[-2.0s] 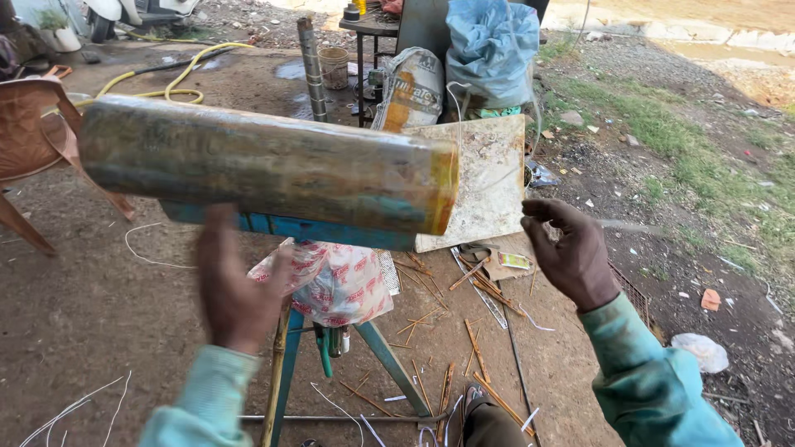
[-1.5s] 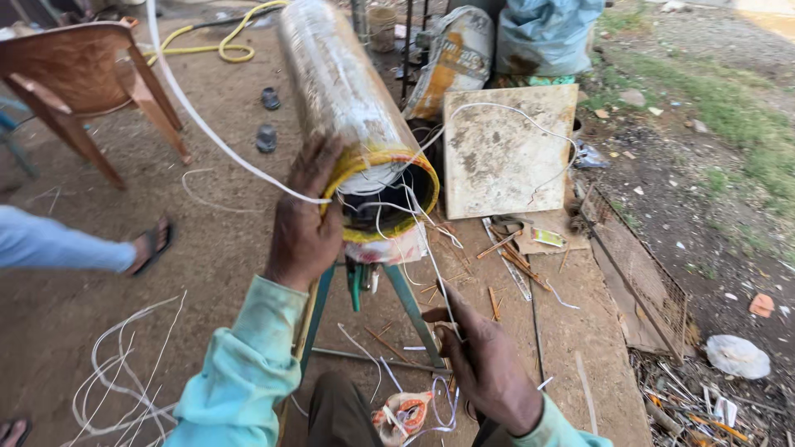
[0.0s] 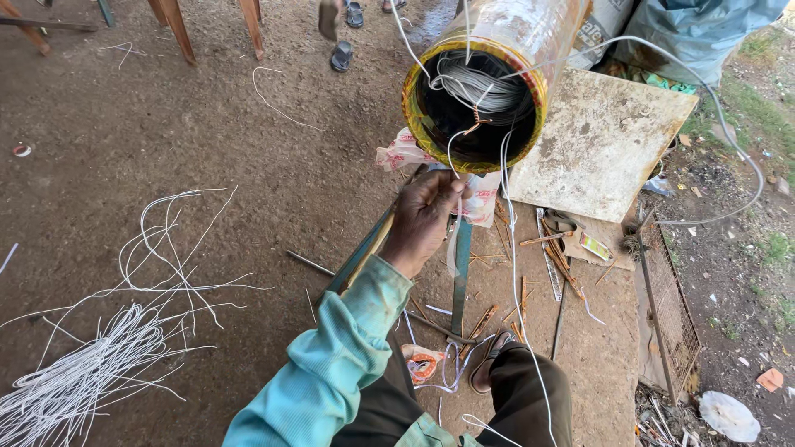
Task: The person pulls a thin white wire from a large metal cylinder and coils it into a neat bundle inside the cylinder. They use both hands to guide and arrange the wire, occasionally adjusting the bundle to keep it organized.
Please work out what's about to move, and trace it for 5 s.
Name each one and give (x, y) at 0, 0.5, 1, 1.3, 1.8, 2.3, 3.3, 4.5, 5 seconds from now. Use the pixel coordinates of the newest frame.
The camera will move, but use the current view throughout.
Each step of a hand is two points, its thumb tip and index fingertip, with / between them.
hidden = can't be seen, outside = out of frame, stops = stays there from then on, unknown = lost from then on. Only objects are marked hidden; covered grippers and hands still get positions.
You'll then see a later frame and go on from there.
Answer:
long thin white wire: (515, 292) (515, 292) (509, 326) (457, 330) (362, 349) (383, 361) (497, 333) (535, 313) (522, 310)
left hand: (459, 182)/(466, 185) (423, 261)/(435, 256) (506, 325)/(523, 305) (454, 344)/(478, 335) (357, 369)/(375, 348) (371, 383)/(386, 360) (491, 365)/(498, 316) (465, 214)/(454, 198) (477, 146)/(459, 133)

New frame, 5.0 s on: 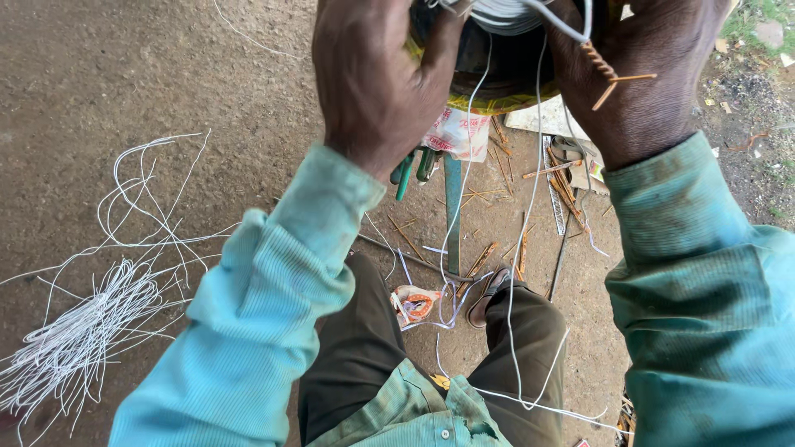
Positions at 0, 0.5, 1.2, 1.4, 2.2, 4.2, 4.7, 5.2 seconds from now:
long thin white wire: (524, 230) (508, 236) (526, 233) (527, 232) (516, 225) hidden (505, 218) (502, 218)
left hand: (462, 6)/outside (468, 82)/(480, 27) (474, 93)/(496, 15) (481, 83)/(496, 12) (453, 102)/(463, 47) unknown
right hand: (576, 30)/outside (590, 50)/(612, 9) (621, 42)/(629, 23) (625, 44)/(629, 27) (611, 37)/(609, 24) unknown

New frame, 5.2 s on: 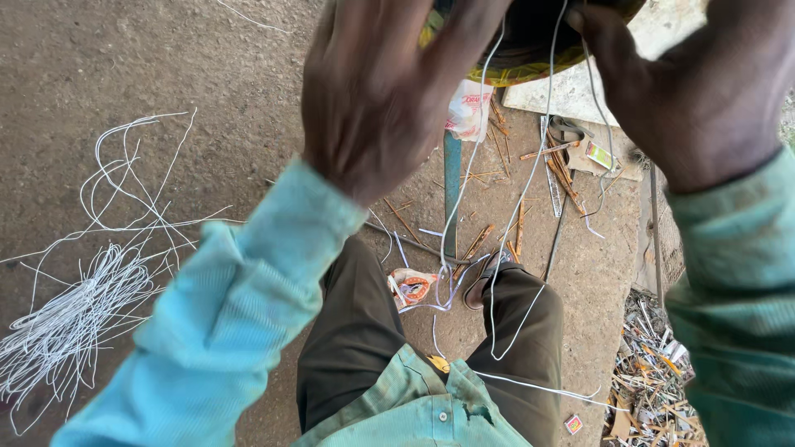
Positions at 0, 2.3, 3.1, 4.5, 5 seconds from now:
long thin white wire: (515, 211) (481, 220) (497, 217) (507, 245) (511, 250)
left hand: (453, 56)/(480, 5) (476, 1)/outside (477, 55)/outside outside unknown
right hand: (612, 52)/(630, 21) (512, 179)/(505, 143) (491, 140)/(514, 14) (481, 114)/(466, 56) (484, 115)/(472, 62)

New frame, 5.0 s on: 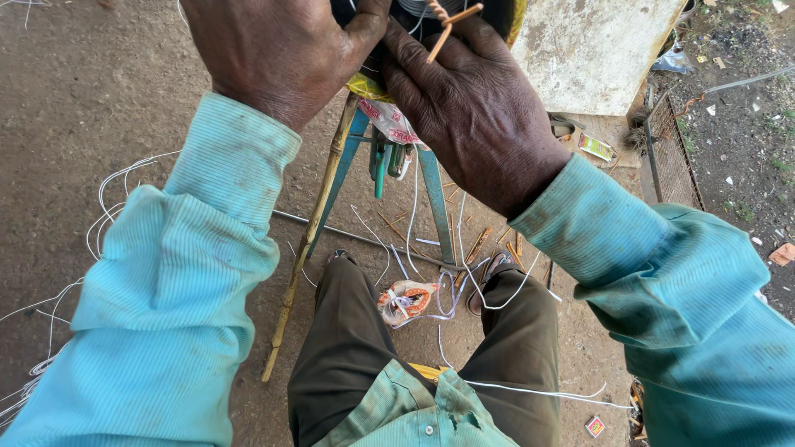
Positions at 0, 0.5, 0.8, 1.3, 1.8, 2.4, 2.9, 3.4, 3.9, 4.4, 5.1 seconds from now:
long thin white wire: (461, 242) (464, 242) (459, 226) (473, 211) (481, 211) (481, 218) (472, 215) (474, 192) (452, 222) (449, 208) (454, 216)
right hand: (414, 109)/(391, 57) (429, 102)/(415, 36) (475, 92)/(480, 52) outside outside outside outside (470, 121)/(490, 46) (427, 127)/(412, 22) (427, 111)/(425, 54) (419, 79)/(394, 30)

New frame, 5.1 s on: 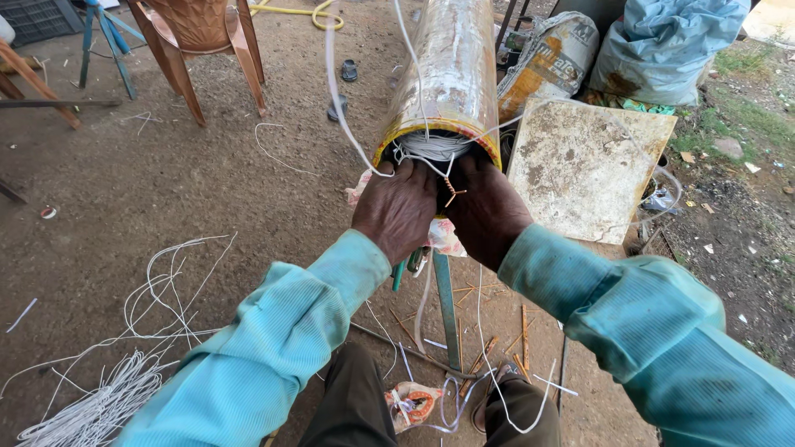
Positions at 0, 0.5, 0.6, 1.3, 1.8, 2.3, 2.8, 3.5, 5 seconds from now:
long thin white wire: (479, 310) (498, 308) (501, 299) (490, 310) (476, 307) (479, 297) (482, 295) (489, 340) (472, 331)
left hand: (420, 208)/(415, 189) (427, 199)/(426, 203) (433, 195)/(428, 195) (448, 166)/(450, 168) (418, 167)/(417, 173) (413, 198)/(405, 197) (416, 205)/(412, 160) (419, 227)/(426, 182) (421, 214)/(423, 177)
right hand: (458, 209)/(443, 178) (459, 200)/(446, 179) (472, 207)/(467, 194) (490, 158)/(456, 133) (443, 137)/(410, 126) (446, 194)/(435, 165) (449, 195)/(438, 167) (466, 223)/(452, 184) (452, 220)/(448, 190)

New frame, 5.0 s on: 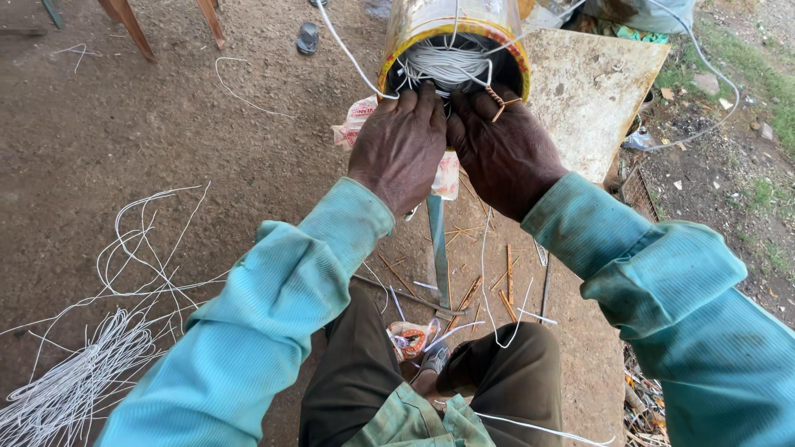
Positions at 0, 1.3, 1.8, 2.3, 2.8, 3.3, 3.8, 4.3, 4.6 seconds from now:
long thin white wire: (483, 267) (497, 263) (496, 263) (496, 275) (499, 263) (505, 237) (480, 222) (488, 231) (477, 244)
left hand: (426, 140)/(427, 95) (417, 132)/(412, 137) unknown

